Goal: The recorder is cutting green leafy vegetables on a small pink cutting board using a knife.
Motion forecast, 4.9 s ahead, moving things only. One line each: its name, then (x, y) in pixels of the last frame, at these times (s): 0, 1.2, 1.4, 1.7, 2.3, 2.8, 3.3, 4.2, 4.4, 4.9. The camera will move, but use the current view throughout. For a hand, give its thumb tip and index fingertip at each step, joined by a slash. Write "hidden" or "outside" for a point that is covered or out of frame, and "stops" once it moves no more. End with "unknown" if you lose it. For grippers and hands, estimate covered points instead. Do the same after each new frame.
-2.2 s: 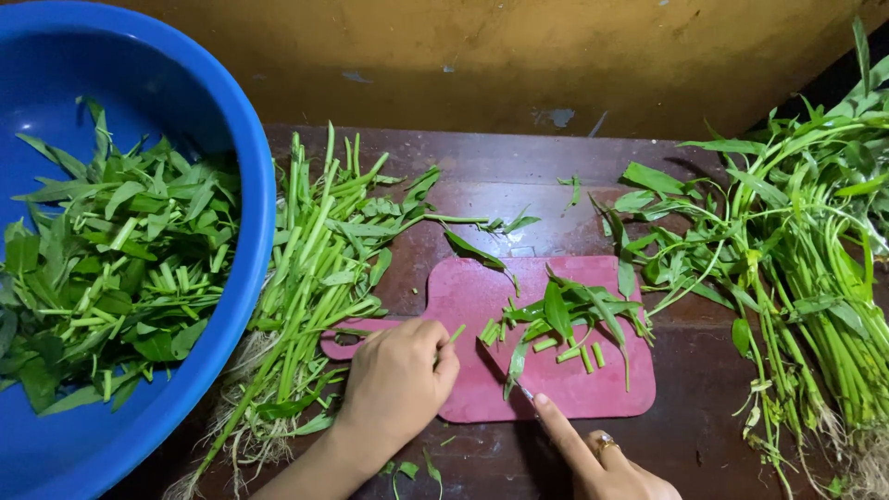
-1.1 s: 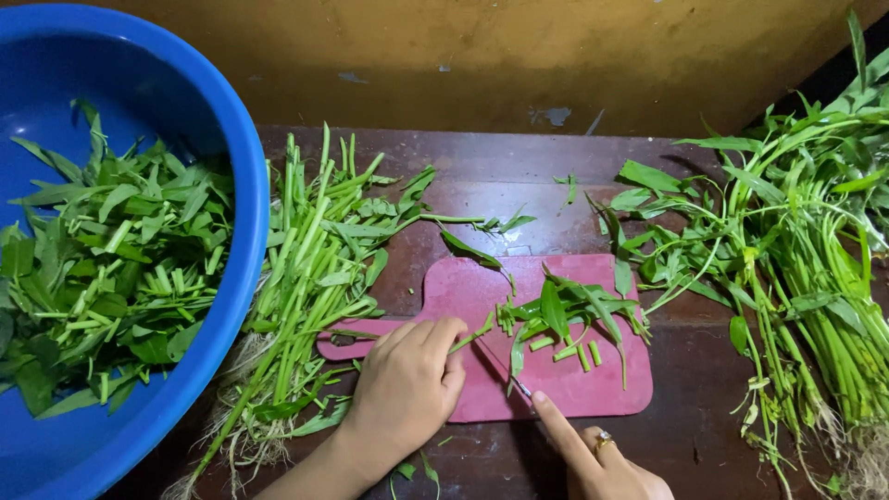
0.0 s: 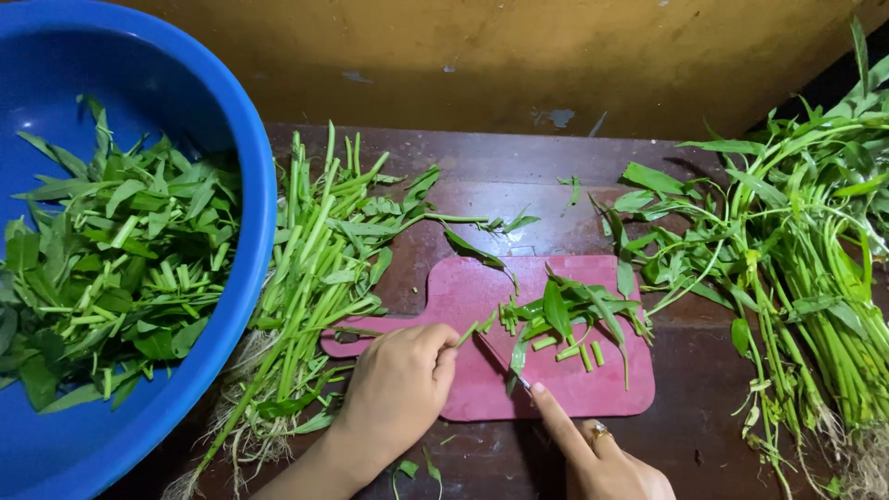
folding knife: (521, 378) (511, 385) (510, 386) (510, 385) (524, 391) (602, 398) (792, 372) (827, 302) (808, 298) (778, 285)
short water spinach stem: (454, 346) (456, 347) (455, 350) (385, 284) hidden hidden hidden hidden hidden hidden
left hand: (452, 351)/(449, 345) (452, 353)/(452, 331) (445, 355)/(449, 329) (378, 289)/(378, 278) (377, 286)/(374, 257) (505, 344)/(478, 272) (612, 407)/(602, 319) (620, 398)/(616, 315) stops
right hand: (583, 449)/(538, 390) (580, 451)/(531, 399) (579, 449)/(528, 400) (581, 452)/(528, 399) (586, 453)/(544, 396) (632, 450)/(628, 399) (800, 429)/(810, 407) (821, 363)/(853, 355) (811, 356)/(840, 354) (779, 342)/(816, 330)

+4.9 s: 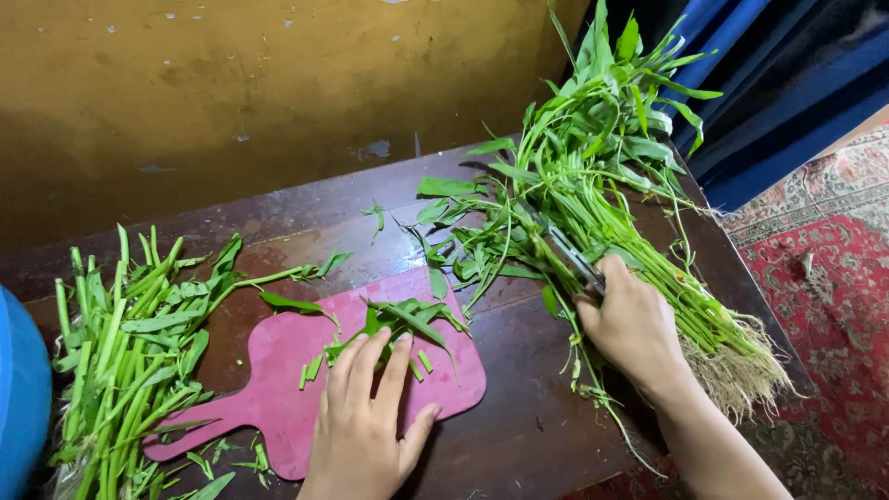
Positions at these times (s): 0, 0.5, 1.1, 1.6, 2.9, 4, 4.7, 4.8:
folding knife: (567, 251) (609, 252) (583, 288) (556, 319) (570, 233) (578, 355) (645, 292) (628, 281)
long curved water spinach stalk: hidden (567, 277) (531, 279) (526, 286) (538, 271) (480, 235) (272, 171) (146, 193)
thin water spinach stalk: hidden (579, 298) (549, 313) (537, 320) (561, 305) (549, 291) stops
left hand: (435, 408)/(402, 336) (443, 419)/(418, 344) (516, 424)/(515, 373) (530, 405)/(529, 374) (548, 431)/(549, 399) (495, 289)/(512, 294) (305, 274)/(335, 254) (187, 311)/(223, 282)
right hand: (582, 300)/(603, 280) (598, 306)/(616, 297) (554, 373)/(575, 351) (547, 369)/(544, 332) (538, 301)/(559, 291) (559, 403)/(557, 372) (622, 319)/(637, 321) (619, 312)/(618, 296)

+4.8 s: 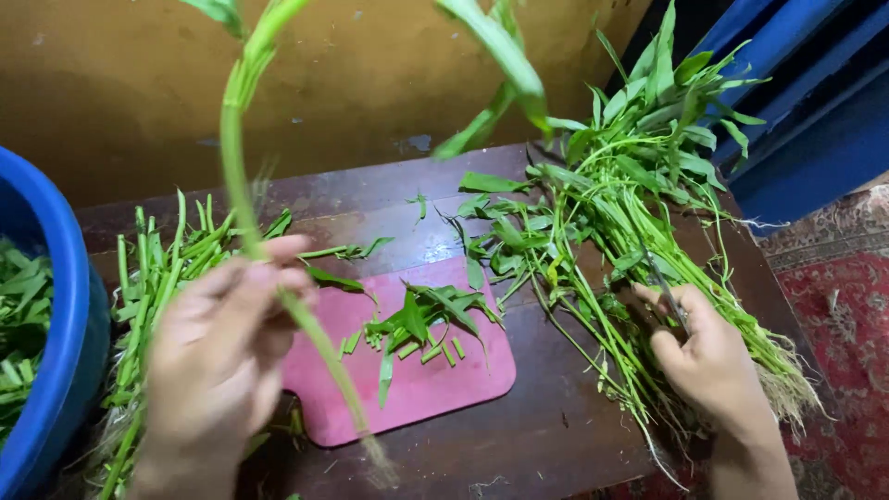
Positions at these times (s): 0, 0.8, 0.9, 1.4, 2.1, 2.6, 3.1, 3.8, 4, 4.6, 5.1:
folding knife: (667, 294) (641, 264) (633, 264) (615, 281) (455, 415) (469, 379) (414, 376) (406, 378) (430, 377) (409, 396) (408, 397)
long curved water spinach stalk: (233, 160) (138, 397) (191, 406) (258, 458) (281, 442) (270, 445) (271, 441) (293, 480) (311, 476) (313, 474) (299, 484)
left hand: (258, 276)/(289, 252) outside/(64, 484) (138, 492)/(131, 474) outside/(210, 469) (287, 451)/(273, 439) (256, 456)/(243, 425) (269, 456)/(261, 433) outside/(279, 481) outside/(299, 477) outside/(301, 476) outside/(285, 485)
right hand: (655, 325)/(654, 309) (648, 304)/(705, 226) (652, 309)/(705, 231) (628, 327)/(642, 286) (501, 456)/(477, 410) (504, 426)/(495, 388) (452, 425)/(438, 383) (449, 436)/(427, 375) (473, 435)/(454, 381) (464, 456)/(430, 395) (473, 457)/(424, 399)

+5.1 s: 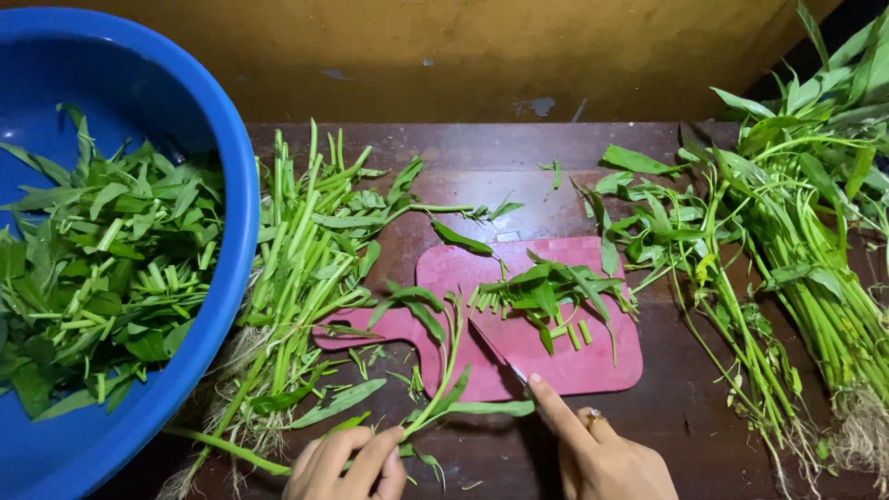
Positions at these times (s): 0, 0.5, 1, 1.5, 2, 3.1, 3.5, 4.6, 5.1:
folding knife: (514, 369) (505, 378) (501, 378) (498, 378) (504, 369) (526, 344) (544, 361) (533, 369) (526, 369)
long curved water spinach stalk: (406, 432) (390, 425) (388, 424) (367, 434) (327, 417) (414, 389) (429, 384) stops
left hand: (384, 454)/(395, 430) (369, 448)/(379, 423) (365, 448)/(376, 424) (349, 454)/(355, 432) (322, 439)/(318, 422) (400, 394)/(397, 384) (408, 411)/(424, 381) (409, 405)/(421, 376) (409, 396)/(416, 376)
right hand: (576, 442)/(536, 375) (567, 444)/(533, 380) (563, 442)/(524, 380) (566, 442)/(521, 384) (565, 436)/(525, 375) (565, 414)/(546, 347) (595, 430)/(576, 368) (601, 444)/(551, 382) (598, 447)/(544, 384)

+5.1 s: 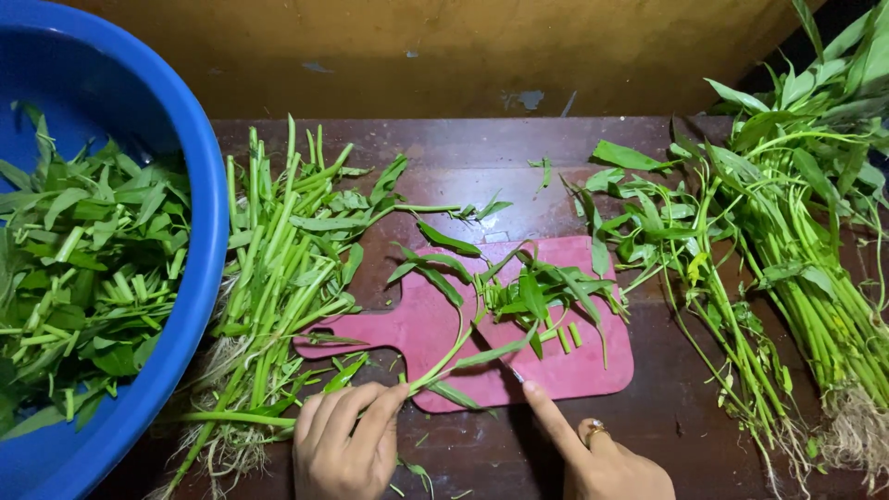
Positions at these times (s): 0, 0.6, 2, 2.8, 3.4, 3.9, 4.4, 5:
folding knife: (513, 369) (519, 369) (517, 374) (519, 375) (505, 373) (507, 373) (524, 383) (553, 384)
long curved water spinach stalk: (407, 389) (412, 388) (401, 390) (394, 391) (374, 402) (361, 406) (348, 411) (341, 419)
left hand: (392, 403)/(398, 382) (395, 401)/(400, 387) (404, 406)/(414, 376) (402, 406)/(411, 381) (407, 405)/(415, 381) (408, 404)/(417, 375) stops
right hand: (586, 447)/(530, 386) (584, 445)/(535, 379) (587, 442)/(533, 388) (582, 448)/(541, 385) (568, 443)/(525, 377) (582, 451)/(525, 380) (602, 449)/(543, 391) (621, 461)/(581, 390)

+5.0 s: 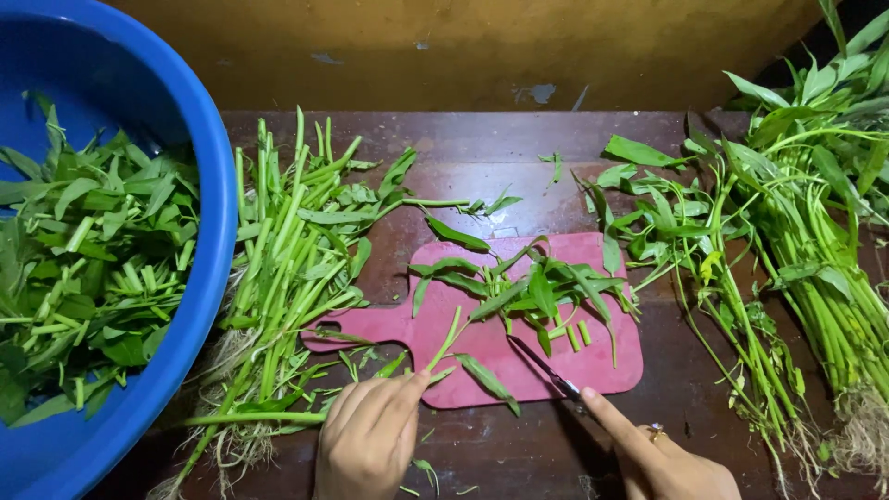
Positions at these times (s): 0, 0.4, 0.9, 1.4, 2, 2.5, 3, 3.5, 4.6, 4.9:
folding knife: (560, 382) (528, 394) (529, 391) (516, 384) (506, 378) (505, 380) (528, 365) (518, 373) (515, 375) (529, 378)
long curved water spinach stalk: (347, 412) (346, 422) (318, 433) (356, 433) (354, 434) (354, 436) (343, 432) (332, 418) stops
left hand: (413, 397)/(420, 368) (423, 396)/(427, 374) (364, 379)/(364, 384) (427, 395)/(428, 374) (429, 412)/(432, 382) (430, 409)/(432, 387) (409, 393)/(416, 375) (410, 410)/(426, 374) (415, 404)/(427, 368) (415, 402)/(428, 367)
right hand: (627, 460)/(588, 389) (601, 443)/(555, 397) (602, 444)/(560, 399) (586, 446)/(547, 395) (572, 448)/(531, 389) (575, 443)/(524, 394) (588, 440)/(549, 373) (585, 442)/(544, 380) (596, 449)/(533, 379) (614, 456)/(551, 387)

